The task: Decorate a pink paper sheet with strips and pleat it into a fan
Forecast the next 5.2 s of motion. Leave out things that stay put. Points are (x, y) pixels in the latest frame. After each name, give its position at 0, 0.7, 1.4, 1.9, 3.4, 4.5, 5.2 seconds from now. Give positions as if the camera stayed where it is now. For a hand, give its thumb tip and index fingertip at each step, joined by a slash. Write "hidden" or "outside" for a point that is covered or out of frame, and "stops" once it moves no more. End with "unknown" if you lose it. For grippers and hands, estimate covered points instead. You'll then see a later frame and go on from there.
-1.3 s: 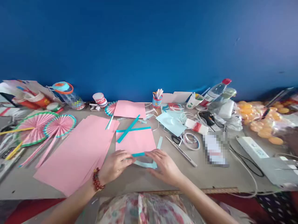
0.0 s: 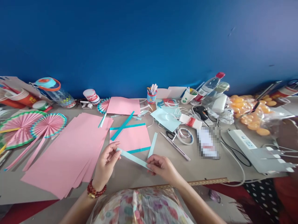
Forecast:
light blue paper strip: (134, 159) (133, 161) (135, 161) (153, 164) (158, 172) (142, 162) (140, 169)
pink sheet with teal borders: (131, 138) (131, 138) (131, 138) (131, 138) (137, 152) (142, 157) (142, 157)
bunch of teal paper strips: (122, 126) (122, 126) (122, 126) (122, 126) (127, 130) (130, 133) (128, 131)
left hand: (119, 151)/(119, 144) (116, 156)/(117, 152) (122, 156)/(125, 148) (122, 160)/(127, 150) (116, 142)/(119, 134) (129, 145)/(128, 135) (127, 139)/(128, 131)
right hand: (147, 165)/(147, 166) (150, 162)/(149, 162) (152, 156)/(149, 157) (170, 154)/(157, 149) (163, 167)/(154, 166) (152, 149)/(153, 150) (150, 153)/(151, 153)

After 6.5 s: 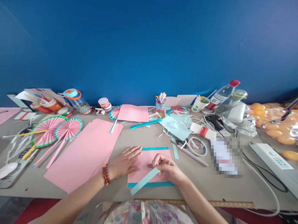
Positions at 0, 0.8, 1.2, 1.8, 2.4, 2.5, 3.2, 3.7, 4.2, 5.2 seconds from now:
light blue paper strip: (145, 180) (146, 156) (145, 152) stops
left hand: (139, 170)/(144, 153) (130, 155)/(131, 155) (130, 152)/(131, 151) (131, 151)/(131, 147) (130, 151)/(131, 146) (130, 151)/(131, 146) (130, 151)/(131, 145) (130, 151)/(131, 145) stops
right hand: (157, 166)/(156, 166) (162, 155)/(159, 154) (160, 151)/(158, 152) (161, 149)/(157, 149) stops

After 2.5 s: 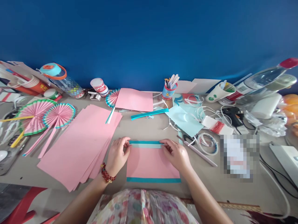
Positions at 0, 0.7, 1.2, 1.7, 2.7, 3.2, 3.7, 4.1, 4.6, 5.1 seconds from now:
light blue paper strip: (147, 146) (146, 146) (146, 146) (145, 147) (146, 148) (145, 156) (143, 167) (143, 183) (143, 176) (148, 173)
left hand: (129, 145)/(131, 141) (130, 145)/(131, 139) (129, 145)/(130, 139) (129, 145)/(130, 138) (127, 145)/(128, 139) (120, 143)/(120, 136) (137, 151)/(141, 151) (139, 160)/(142, 160) (130, 150)/(132, 148) (127, 151)/(127, 151)
right hand: (165, 146)/(161, 144) (165, 146)/(160, 144) (164, 146)/(160, 144) (164, 146)/(160, 144) (167, 148)/(162, 144) (166, 159)/(164, 158) (159, 167)/(159, 167) (163, 166)/(160, 165) (165, 172)/(165, 174) (168, 165)/(168, 165)

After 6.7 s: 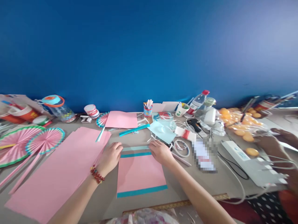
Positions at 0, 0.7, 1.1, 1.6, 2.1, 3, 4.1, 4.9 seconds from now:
roll of double-sided tape: (181, 148) (182, 144) (198, 138) (187, 132) (187, 138) (161, 148) (159, 142) (157, 142)
left hand: (118, 151)/(124, 151) (127, 153)/(129, 152) (127, 154)/(130, 154) (138, 148)/(142, 145) (161, 120)/(162, 123) (143, 143)/(141, 145) (122, 145)/(121, 148) (120, 146)/(121, 148)
right hand: (152, 150)/(149, 150) (183, 143)/(184, 145) (199, 128)/(199, 132) (189, 122)/(189, 127) (192, 126)/(191, 133) (157, 151)/(155, 150) (153, 142)/(152, 142) (152, 145)/(151, 147)

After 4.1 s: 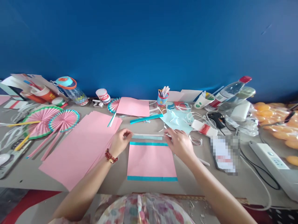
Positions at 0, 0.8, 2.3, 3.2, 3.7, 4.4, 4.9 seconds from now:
left hand: (132, 133)/(132, 136) (131, 133)/(131, 135) (131, 136)/(132, 137) (131, 136)/(131, 137) (130, 136)/(131, 137) (129, 136)/(129, 135) (155, 157)/(157, 140)
right hand: (167, 134)/(166, 134) (164, 137)/(164, 139) (164, 135)/(163, 137) (165, 136)/(163, 137) (164, 137)/(163, 138) (164, 136)/(163, 138) (163, 136)/(161, 137)

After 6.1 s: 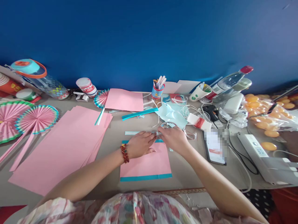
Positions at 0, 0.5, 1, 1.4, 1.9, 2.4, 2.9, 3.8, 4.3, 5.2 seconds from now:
light blue paper strip: (171, 150) (171, 150) (171, 150) (171, 150) (171, 150) (171, 150) (171, 150) (171, 150) (186, 144) (143, 135)
roll of double-sided tape: (168, 127) (168, 127) (170, 130) (180, 136) (165, 148) (176, 181) (176, 166) (237, 163) (228, 159) (188, 147)
left hand: (155, 151)/(158, 138) (155, 154)/(158, 139) (160, 160)/(162, 142) (158, 152)/(160, 141) (158, 153)/(156, 154) (136, 171)/(133, 176) (130, 161)/(128, 164) (170, 136)/(171, 138) (168, 131)/(169, 132) (133, 118)/(137, 118)
right hand: (162, 134)/(161, 132) (161, 134)/(161, 131) (163, 136)/(162, 136) (176, 139)/(176, 137) (163, 157)/(163, 154) (173, 184)/(168, 181) (171, 170)/(166, 163) (234, 178)/(224, 171) (226, 171)/(220, 166) (189, 159)/(185, 157)

